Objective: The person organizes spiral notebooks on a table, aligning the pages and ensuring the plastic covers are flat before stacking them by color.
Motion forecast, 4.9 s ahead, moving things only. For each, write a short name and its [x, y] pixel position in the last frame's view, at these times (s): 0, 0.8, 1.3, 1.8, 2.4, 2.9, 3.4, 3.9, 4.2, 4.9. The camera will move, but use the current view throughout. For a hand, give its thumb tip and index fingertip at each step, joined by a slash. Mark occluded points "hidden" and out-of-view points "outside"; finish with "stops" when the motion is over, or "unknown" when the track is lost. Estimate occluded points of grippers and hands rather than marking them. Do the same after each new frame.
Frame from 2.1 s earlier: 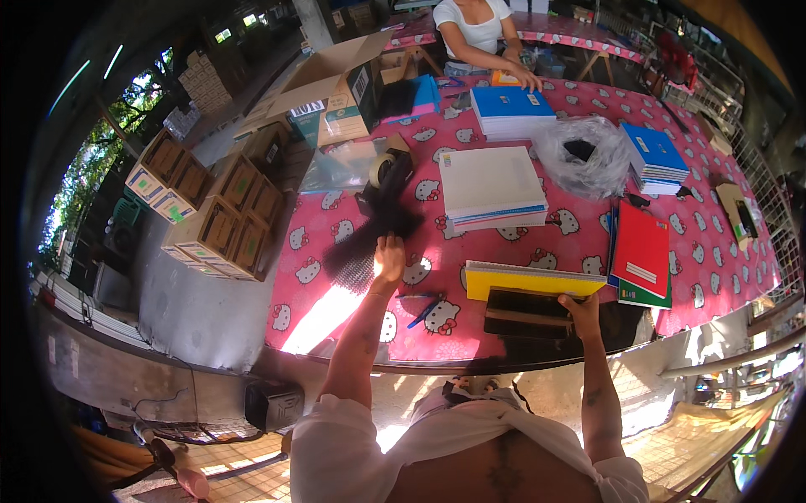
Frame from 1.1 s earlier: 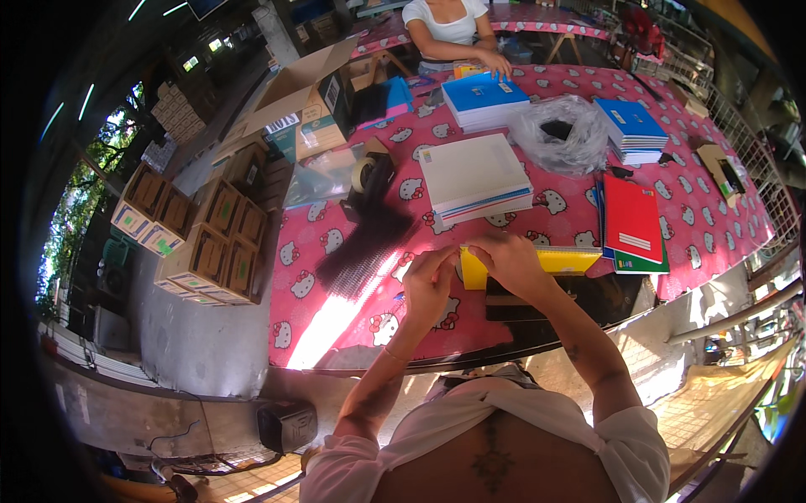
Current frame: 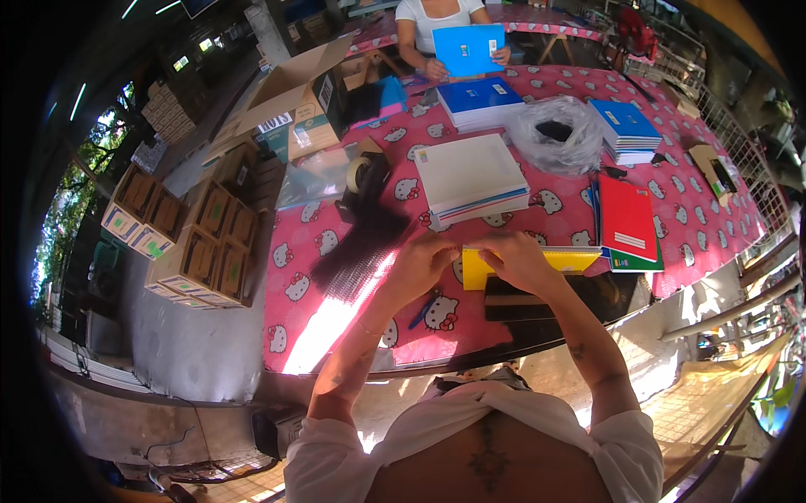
yellow spiral notebook: [531, 263] [530, 266] [534, 270] [529, 286] [527, 258] [525, 255] [524, 256] [528, 259] stops
left hand: [457, 255]/[455, 246] [457, 260]/[453, 252] [458, 281]/[457, 269] [459, 319]/[457, 309] [455, 240]/[452, 233] [458, 228]/[456, 226] [459, 234]/[455, 232] [463, 235]/[457, 227] [466, 238]/[466, 222] [464, 243]/[461, 234]
right hand: [483, 255]/[474, 246] [482, 260]/[478, 252] [483, 274]/[475, 265] [485, 316]/[478, 308] [472, 238]/[465, 233] [470, 232]/[465, 227] [472, 233]/[465, 228] [472, 236]/[464, 228] [477, 238]/[473, 231] [478, 246]/[474, 239]

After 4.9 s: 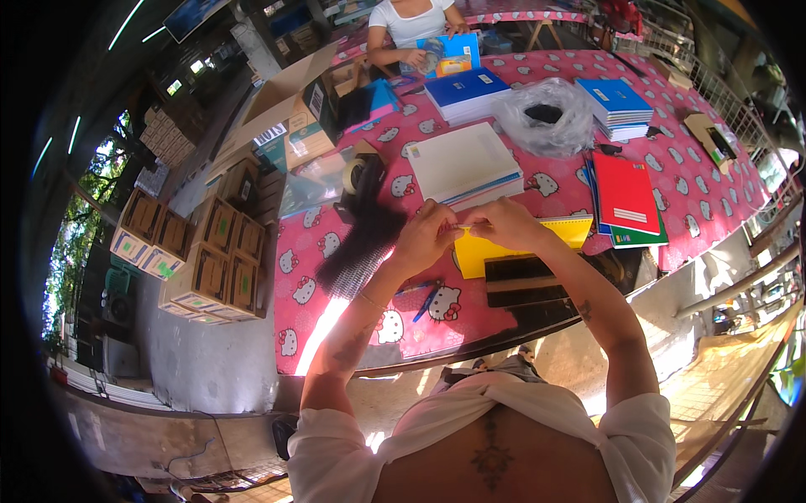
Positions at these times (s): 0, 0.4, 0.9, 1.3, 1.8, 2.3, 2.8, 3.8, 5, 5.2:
yellow spiral notebook: [521, 244] [519, 244] [522, 246] [522, 242] [521, 238] [521, 239] [538, 246] [526, 246] [520, 243] [518, 242]
left hand: [458, 231]/[454, 222] [458, 235]/[456, 222] [460, 234]/[460, 220] [468, 236]/[460, 213] [494, 269]/[470, 233] [498, 251]/[472, 215] [495, 253]/[476, 225] [502, 248]/[484, 218] [532, 263]/[513, 222] [538, 242]/[518, 199]
right hand: [472, 233]/[468, 226] [472, 234]/[469, 226] [501, 237]/[492, 226] [505, 232]/[496, 224] [502, 235]/[492, 225] [500, 238]/[488, 213] [555, 235]/[557, 189] [556, 250]/[544, 238] stops

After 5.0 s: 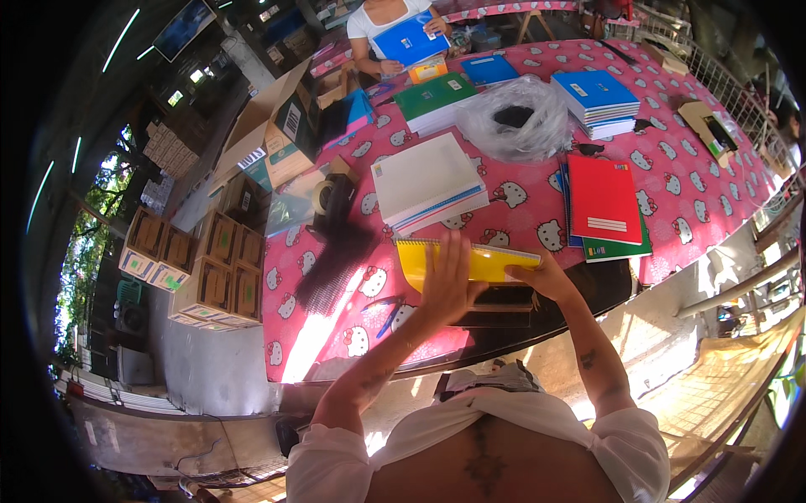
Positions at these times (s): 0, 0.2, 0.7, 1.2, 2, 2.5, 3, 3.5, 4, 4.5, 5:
yellow spiral notebook: [471, 264] [467, 264] [462, 266] [454, 266] [457, 264] [501, 281] [507, 262] [506, 264] [586, 195] [604, 205] [604, 205]
blue-handled pliers: [390, 312] [390, 312] [390, 312] [390, 312] [390, 312] [390, 312] [413, 311] [419, 296] [399, 320] stops
dark notebook holder stand: [495, 306] [495, 306] [495, 306] [495, 306] [495, 306] [500, 324] [485, 293] [485, 293] [485, 293] [484, 280] [481, 282]
left hand: [484, 285]/[462, 244] [490, 262]/[466, 219] [490, 273]/[478, 239] [508, 272]/[479, 228] [530, 317]/[513, 270] [423, 284]/[427, 286] [398, 300]/[410, 297] [408, 282]/[425, 282] [411, 285]/[406, 270] [428, 206]/[427, 199] [421, 192]/[421, 188]
right hand: [505, 271]/[499, 259] [505, 272]/[500, 262] [502, 272]/[494, 257] [501, 271]/[495, 255] [505, 272]/[501, 258] [471, 343]/[460, 330] [451, 261]/[447, 249] [449, 263]/[447, 254] [635, 172]/[635, 164] [500, 291]/[493, 262] [502, 288]/[492, 264]

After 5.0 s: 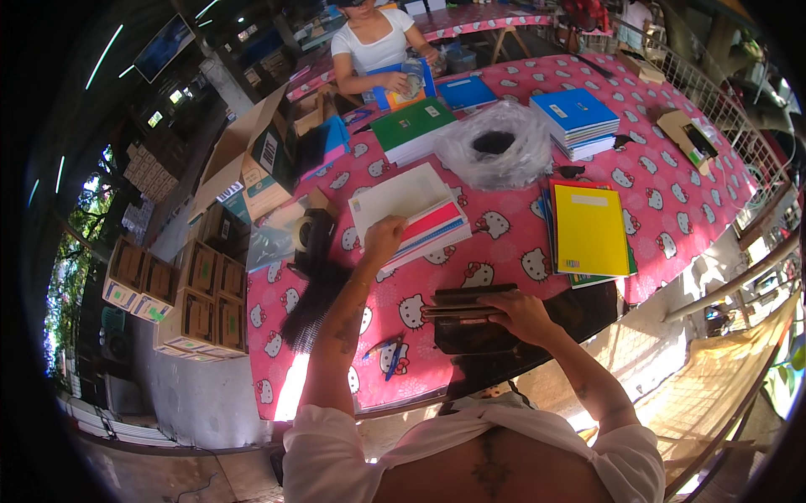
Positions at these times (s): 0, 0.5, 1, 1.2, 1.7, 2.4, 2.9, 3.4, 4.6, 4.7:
white spiral notebook: [401, 201] [494, 273] [494, 289] [472, 302] [480, 301] stops
dark notebook holder stand: [472, 318] [490, 332] stops
left hand: [408, 226]/[408, 221] [489, 243]/[492, 230] [485, 280]/[488, 274] [458, 303]/[452, 276] [355, 292]/[350, 284] [405, 312]/[401, 301] [399, 297]/[396, 294] [408, 301]/[406, 296] [420, 296]/[418, 286] [419, 296]/[418, 285]
right hand: [493, 322]/[483, 298] [538, 288]/[540, 271] [520, 304]/[522, 291] [514, 310]/[525, 284] [528, 299]/[539, 270] [424, 296]/[425, 292] [424, 301]/[422, 295] [427, 295]/[422, 290] stops

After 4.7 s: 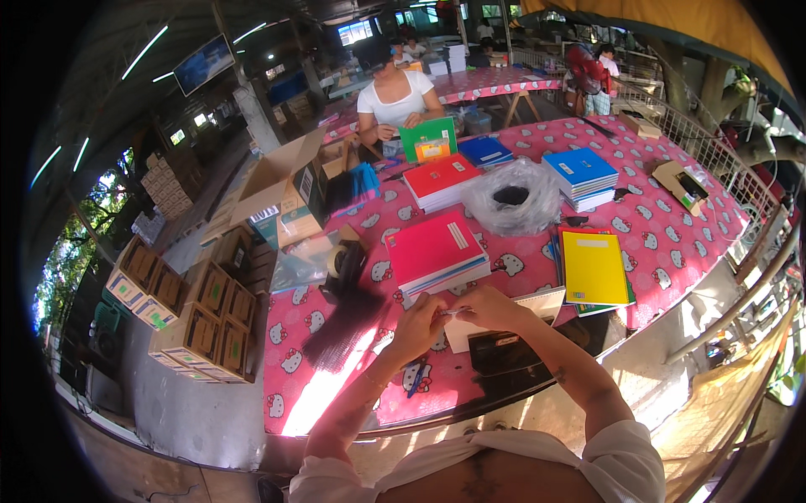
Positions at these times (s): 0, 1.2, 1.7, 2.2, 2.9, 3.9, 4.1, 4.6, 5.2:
white spiral notebook: [506, 317] [500, 314] [496, 315] [497, 317] [524, 310] [502, 312] [500, 315] stops
left hand: [447, 315]/[446, 306] [467, 324]/[438, 295] [472, 341]/[450, 311] [484, 342]/[468, 310] [490, 317]/[481, 296] [504, 327]/[488, 293] [510, 318]/[494, 282] [529, 323]/[521, 282] [551, 325]/[540, 286]
right hand: [458, 319]/[453, 310] [477, 314]/[468, 305] [494, 309]/[487, 296] [498, 316]/[493, 307] [535, 317]/[531, 276] [528, 319]/[518, 303] stops

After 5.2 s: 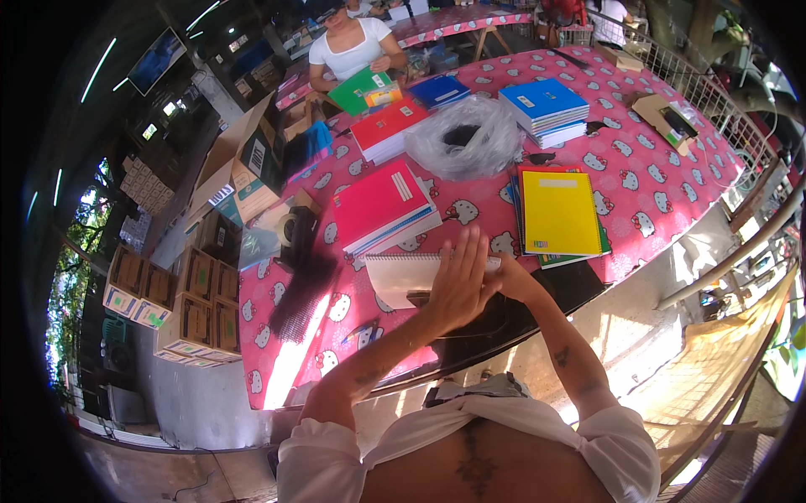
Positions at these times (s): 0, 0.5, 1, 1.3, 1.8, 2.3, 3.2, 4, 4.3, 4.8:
white spiral notebook: [428, 277] [434, 281] [449, 276] [453, 271] [451, 277] [552, 199] [540, 213] stops
pink-red spiral notebook: [380, 202] [380, 202] [380, 202] [380, 202] [380, 202] [380, 202] [371, 185] [426, 260] [407, 277] [430, 264]
blue-handled pliers: [365, 332] [365, 332] [372, 335] [372, 327] [363, 293] [355, 326] stops
dark notebook holder stand: [461, 317] [461, 317] [435, 308] stops
left hand: [499, 285]/[482, 240] [448, 318]/[423, 292] [372, 338]/[364, 324] [354, 314]/[370, 311] [363, 295]/[367, 289] [369, 263]/[365, 248] [351, 199]/[352, 191] [378, 246]/[380, 240] [352, 290]/[334, 267] [334, 296]/[329, 292]
right hand: [474, 277]/[466, 262] [472, 295]/[481, 279] [417, 320]/[402, 299] [388, 265]/[387, 251] [387, 272]/[388, 263] [580, 164]/[579, 158] [440, 235]/[444, 195] [452, 284]/[458, 264] [441, 290]/[457, 266] [494, 243]/[492, 221]

